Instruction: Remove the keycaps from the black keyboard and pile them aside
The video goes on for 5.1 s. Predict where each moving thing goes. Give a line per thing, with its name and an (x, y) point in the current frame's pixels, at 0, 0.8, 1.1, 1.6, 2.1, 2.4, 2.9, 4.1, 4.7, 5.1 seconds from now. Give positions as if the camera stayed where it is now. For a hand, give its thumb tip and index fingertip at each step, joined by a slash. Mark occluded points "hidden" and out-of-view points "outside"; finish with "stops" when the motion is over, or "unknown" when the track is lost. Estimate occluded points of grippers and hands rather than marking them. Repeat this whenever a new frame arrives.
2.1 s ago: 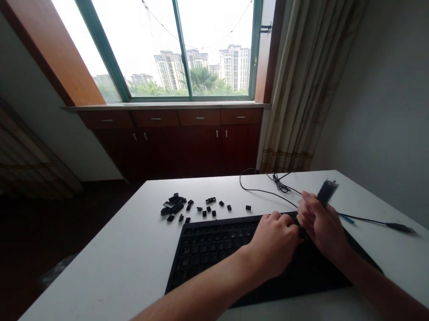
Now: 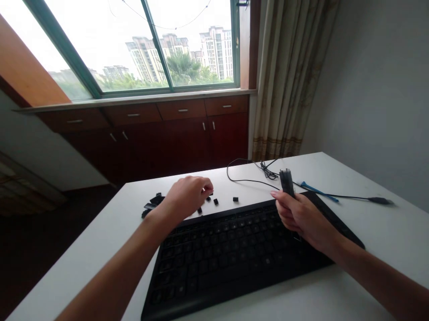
dark keycap puller tool: (288, 185) (301, 185) (302, 186) (312, 199) (348, 193) (317, 185) (288, 169) (300, 195) (310, 187) (311, 182)
wide black keycap: hidden hidden hidden hidden (284, 229) (209, 194) hidden hidden hidden hidden
left hand: (210, 190)/(213, 193) (268, 231)/(272, 226) (289, 250)/(286, 227) (300, 254)/(294, 221) (288, 235)/(289, 229) (218, 198)/(215, 194) (223, 193)/(220, 195) (275, 231)/(283, 226) (274, 229)/(279, 223) (276, 232)/(280, 228)
right hand: (270, 191)/(290, 210) (279, 190)/(296, 211) (281, 190)/(296, 212) (287, 199)/(301, 224) (312, 187)/(324, 215) (302, 182)/(300, 203) (271, 170)/(283, 189) (274, 191)/(280, 216) (281, 182)/(291, 205) (283, 180)/(296, 201)

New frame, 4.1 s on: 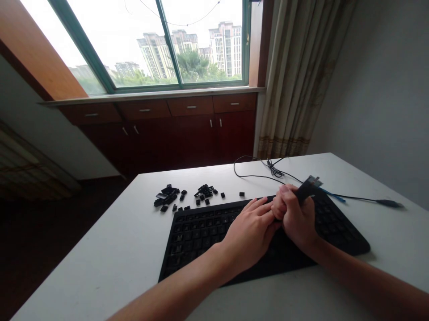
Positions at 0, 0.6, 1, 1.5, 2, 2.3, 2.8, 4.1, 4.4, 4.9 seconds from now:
dark keycap puller tool: (306, 191) (316, 184) (318, 179) (299, 173) (283, 178) (290, 180) (301, 172) (267, 171) (285, 181) (297, 176)
left hand: (279, 225)/(287, 221) (279, 223)/(283, 218) (280, 226)/(285, 222) (216, 188)/(217, 187) (263, 213)/(260, 196) (273, 219)/(270, 201) (270, 211)/(271, 211) (263, 219)/(264, 210) (267, 222)/(268, 205) (264, 217)/(269, 216)
right hand: (280, 186)/(285, 210) (287, 178)/(296, 200) (290, 176)/(302, 197) (276, 173)/(287, 192) (262, 180)/(273, 195) (267, 180)/(276, 199) (277, 173)/(286, 189) (252, 177)/(266, 191) (261, 182)/(271, 199) (269, 175)/(280, 192)

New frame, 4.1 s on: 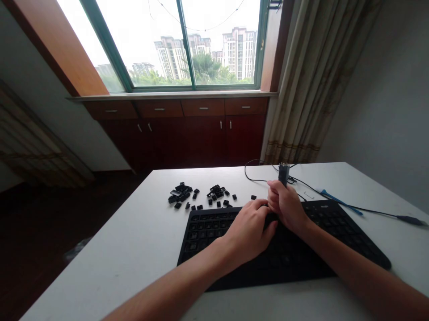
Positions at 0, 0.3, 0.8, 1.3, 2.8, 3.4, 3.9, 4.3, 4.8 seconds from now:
dark keycap puller tool: (283, 177) (303, 188) (317, 183) (297, 179) (294, 179) (297, 183) (302, 211) (320, 206) (328, 189)
left hand: (277, 224)/(278, 215) (281, 228)/(282, 210) (279, 222)/(282, 222) (227, 194)/(227, 191) (246, 200)/(244, 200) (258, 205)/(260, 200) (290, 246)/(296, 226) (292, 239)/(295, 224) (280, 226)/(280, 224)
right hand: (268, 181)/(282, 196) (278, 187)/(288, 205) (287, 180)/(297, 198) (277, 183)/(293, 200) (277, 188)/(296, 202) (279, 189)/(296, 206) (280, 205)/(292, 227) (291, 203)/(302, 226) (300, 188)/(310, 208)

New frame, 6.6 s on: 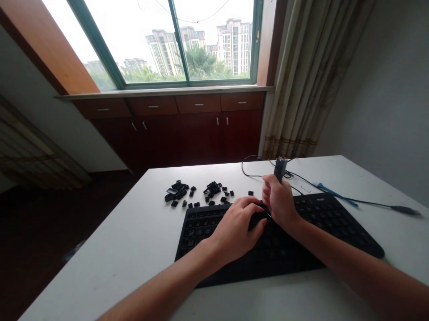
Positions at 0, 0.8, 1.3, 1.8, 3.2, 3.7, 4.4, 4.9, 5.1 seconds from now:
dark keycap puller tool: (279, 171) (293, 184) (287, 174) (266, 173) (269, 176) (277, 177) (266, 173) (271, 186) (272, 184)
left hand: (265, 221)/(267, 214) (268, 219)/(276, 213) (234, 194)/(235, 193) (252, 212)/(257, 208) (247, 216)/(251, 216) (246, 217)/(252, 217) (248, 219)/(251, 217) (252, 220)/(260, 219) (252, 220)/(258, 221)
right hand: (263, 176)/(273, 190) (266, 184)/(276, 202) (265, 178)/(278, 192) (251, 178)/(261, 191) (252, 179)/(263, 195) (257, 179)/(265, 197) (249, 179)/(260, 192) (246, 185)/(256, 203) (251, 182)/(258, 201)

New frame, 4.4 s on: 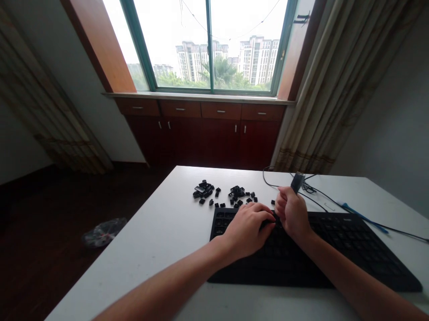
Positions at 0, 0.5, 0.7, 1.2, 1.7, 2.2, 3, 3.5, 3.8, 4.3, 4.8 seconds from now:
dark keycap puller tool: (296, 184) (303, 197) (303, 195) (300, 189) (284, 185) (291, 194) (285, 184) (280, 189) (290, 192) (293, 191) (248, 189)
left hand: (274, 225)/(277, 224) (279, 227)/(287, 227) (279, 227)/(284, 229) (246, 194)/(246, 196) (266, 220)/(275, 217) (273, 225)/(280, 224) (254, 207)/(259, 205) (262, 227)/(268, 224) (264, 227)/(269, 224) (232, 202)/(233, 199) (226, 220)/(233, 217)
right hand: (277, 187)/(289, 201) (278, 192)/(286, 211) (282, 190)/(287, 209) (280, 187)/(287, 202) (270, 186)/(276, 200) (273, 188)/(278, 206) (266, 184)/(274, 198) (262, 188)/(269, 202) (269, 189)/(275, 206) (270, 189)/(278, 206) (232, 188)/(241, 206)

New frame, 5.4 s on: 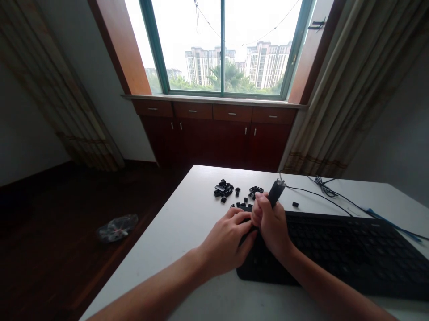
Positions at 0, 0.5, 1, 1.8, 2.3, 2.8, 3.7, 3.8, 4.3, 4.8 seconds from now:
dark keycap puller tool: (275, 193) (288, 195) (285, 197) (285, 203) (301, 200) (294, 193) (288, 195) (295, 192) (286, 193) (278, 195)
black keycap: hidden hidden hidden hidden hidden hidden hidden (251, 222) (229, 206) (232, 214)
left hand: (254, 234)/(263, 230) (249, 220)/(253, 214) (236, 207)/(241, 197) (264, 244)/(264, 242) (258, 233)/(262, 225) (236, 208)/(241, 198) (264, 230)/(267, 227) (258, 224)/(261, 217) (237, 207)/(239, 198) (267, 243)/(272, 237)
right hand: (255, 192)/(262, 210) (264, 191)/(272, 208) (264, 195)/(274, 213) (262, 201)/(271, 222) (274, 195)/(283, 215) (272, 190)/(281, 209) (267, 190)/(273, 208) (272, 189)/(278, 205) (269, 193)/(279, 211) (263, 197)/(269, 216)

